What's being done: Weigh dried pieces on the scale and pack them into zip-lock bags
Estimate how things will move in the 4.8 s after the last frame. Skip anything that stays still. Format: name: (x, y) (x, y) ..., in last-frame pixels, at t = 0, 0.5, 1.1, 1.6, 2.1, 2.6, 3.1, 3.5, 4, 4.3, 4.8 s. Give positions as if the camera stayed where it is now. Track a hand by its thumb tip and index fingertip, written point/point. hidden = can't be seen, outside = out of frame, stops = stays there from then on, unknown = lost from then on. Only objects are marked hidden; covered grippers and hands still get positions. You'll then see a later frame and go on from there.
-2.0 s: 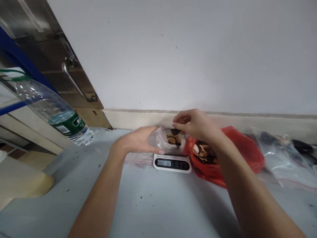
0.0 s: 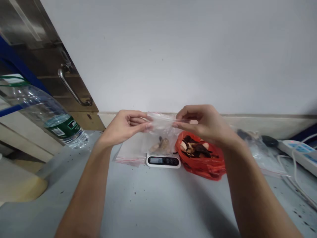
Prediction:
clear zip-lock bag: (161, 134) (157, 140) (156, 134) (156, 134) (241, 105) (260, 136) (246, 146) stops
bunch of dried brown pieces: (160, 145) (158, 148) (155, 144) (152, 143) (212, 107) (246, 127) (246, 131) hidden hidden hidden hidden
bunch of dried brown pieces: hidden hidden hidden hidden hidden hidden (200, 145) (219, 132) (162, 131) (159, 138) (160, 136)
left hand: (155, 124)/(153, 122) (157, 126)/(156, 136) (145, 122)/(143, 134) (146, 121)/(148, 129) (194, 125)/(203, 125) (196, 146)/(198, 150) (188, 155)/(188, 151) (179, 142)/(180, 133) (139, 143)/(140, 133) (139, 146)/(141, 134) (128, 154)/(134, 156)
right hand: (170, 124)/(178, 127) (157, 127)/(160, 132) (169, 125)/(174, 130) (171, 128)/(182, 132) (238, 108)/(223, 101) (245, 146)/(238, 134) (204, 154)/(194, 145) (215, 140)/(206, 140) (164, 139)/(156, 136) (165, 146)/(156, 144) (171, 129)/(167, 125)

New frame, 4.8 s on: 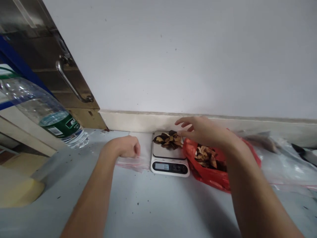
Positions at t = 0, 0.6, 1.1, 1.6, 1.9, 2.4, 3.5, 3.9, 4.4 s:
clear zip-lock bag: (136, 152) (147, 130) (142, 138) (143, 139) (144, 139) (144, 140) (151, 135) (153, 132) (145, 134)
left hand: (131, 159)/(137, 160) (146, 128)/(143, 125) (134, 134)/(135, 134) (137, 137)/(138, 137) (137, 138)/(138, 138) (138, 139)/(138, 138) (157, 130)/(151, 127) (166, 148)/(159, 113) (151, 148)/(148, 124)
right hand: (180, 132)/(174, 127) (149, 135)/(156, 147) (182, 140)/(176, 134) (181, 136)/(179, 134) (181, 143)/(177, 136) (197, 137)/(191, 135) (157, 133)/(162, 139) (153, 129)/(165, 131) (182, 145)/(175, 141)

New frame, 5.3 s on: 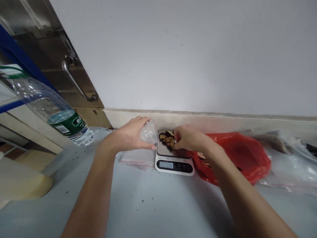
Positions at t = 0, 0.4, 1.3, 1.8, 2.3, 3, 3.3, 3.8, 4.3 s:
clear zip-lock bag: (149, 134) (149, 134) (149, 137) (145, 136) (148, 137) (154, 138) (156, 139) (133, 126) (139, 136)
bunch of dried brown pieces: (167, 139) (167, 139) (167, 139) (167, 139) (169, 136) (173, 130) (170, 125) hidden hidden
dark curved dried piece: hidden hidden hidden hidden hidden hidden hidden (151, 137) (148, 124)
left hand: (155, 146)/(150, 122) (155, 147)/(151, 123) (153, 150)/(150, 125) (152, 147)/(148, 125) (154, 150)/(151, 126) (164, 154)/(160, 129) (169, 153)/(165, 130) (145, 135)/(139, 118) (147, 146)/(144, 127)
right hand: (179, 147)/(177, 143) (186, 142)/(182, 138) (221, 143)/(211, 142) (164, 140)/(168, 126) unknown

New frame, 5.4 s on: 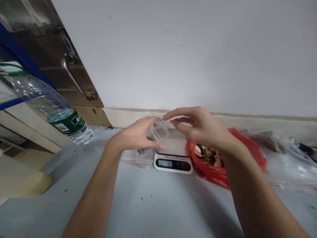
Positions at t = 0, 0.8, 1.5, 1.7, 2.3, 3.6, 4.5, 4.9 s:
clear zip-lock bag: (155, 136) (175, 148) (177, 153) (177, 155) (176, 158) (170, 142) (246, 118) (294, 149)
bunch of dried brown pieces: (143, 151) (171, 158) (174, 159) (173, 162) (173, 166) (166, 150) (213, 122) (278, 131)
left hand: (167, 146)/(165, 124) (168, 126)/(168, 134) (163, 131)/(161, 141) (169, 132)/(165, 143) (166, 132)/(164, 146) (158, 125)/(150, 134) (216, 113)/(225, 119) (236, 155)/(232, 154)
right hand: (175, 128)/(160, 126) (181, 133)/(182, 130) (181, 136)/(191, 138) (180, 139)/(190, 141) (170, 140)/(184, 142) (187, 125)/(190, 132) (242, 121)/(218, 119) (270, 159)/(256, 140)

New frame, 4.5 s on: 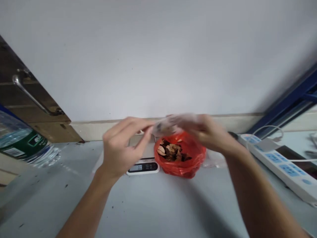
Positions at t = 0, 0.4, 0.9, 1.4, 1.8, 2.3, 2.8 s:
clear zip-lock bag: (176, 124) (220, 139) (219, 142) stops
bunch of dried brown pieces: (166, 128) (215, 127) (212, 130) stops
left hand: (149, 125)/(156, 128) (184, 150)/(184, 150) (168, 142)/(170, 132) (163, 151)/(167, 144) (160, 164)/(159, 166) (153, 155)/(160, 160) (151, 153)/(159, 152)
right hand: (176, 126)/(165, 126) (209, 149)/(202, 136) (193, 161)/(188, 164) unknown

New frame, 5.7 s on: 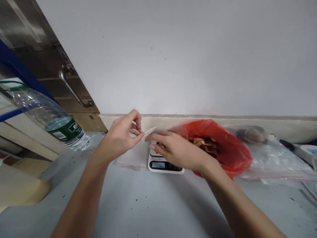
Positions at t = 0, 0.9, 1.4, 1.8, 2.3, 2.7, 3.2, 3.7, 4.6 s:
clear zip-lock bag: (146, 136) (145, 137) (141, 147) (148, 146) (149, 140) (140, 140) (142, 143) (142, 145) (144, 147)
bunch of dried brown pieces: (165, 143) (165, 143) (163, 142) (164, 140) (165, 145) (165, 145) (165, 145) (161, 143) (155, 144)
long tan dried piece: hidden hidden hidden (170, 176) (170, 176) (165, 193) hidden hidden hidden
left hand: (144, 133)/(138, 128) (150, 148)/(148, 125) (141, 158)/(144, 137) (150, 159)/(150, 138) (156, 154)/(154, 134) (143, 151)/(141, 132) (144, 156)/(147, 135) (140, 157)/(144, 138) (143, 158)/(146, 141)
right hand: (151, 146)/(144, 145) (165, 128)/(168, 132) (163, 146)/(159, 144) (168, 140)/(161, 140) (162, 140)/(152, 133) (168, 185)/(166, 179) (152, 138)/(153, 141) (164, 144)/(160, 145) (156, 146)/(150, 148)

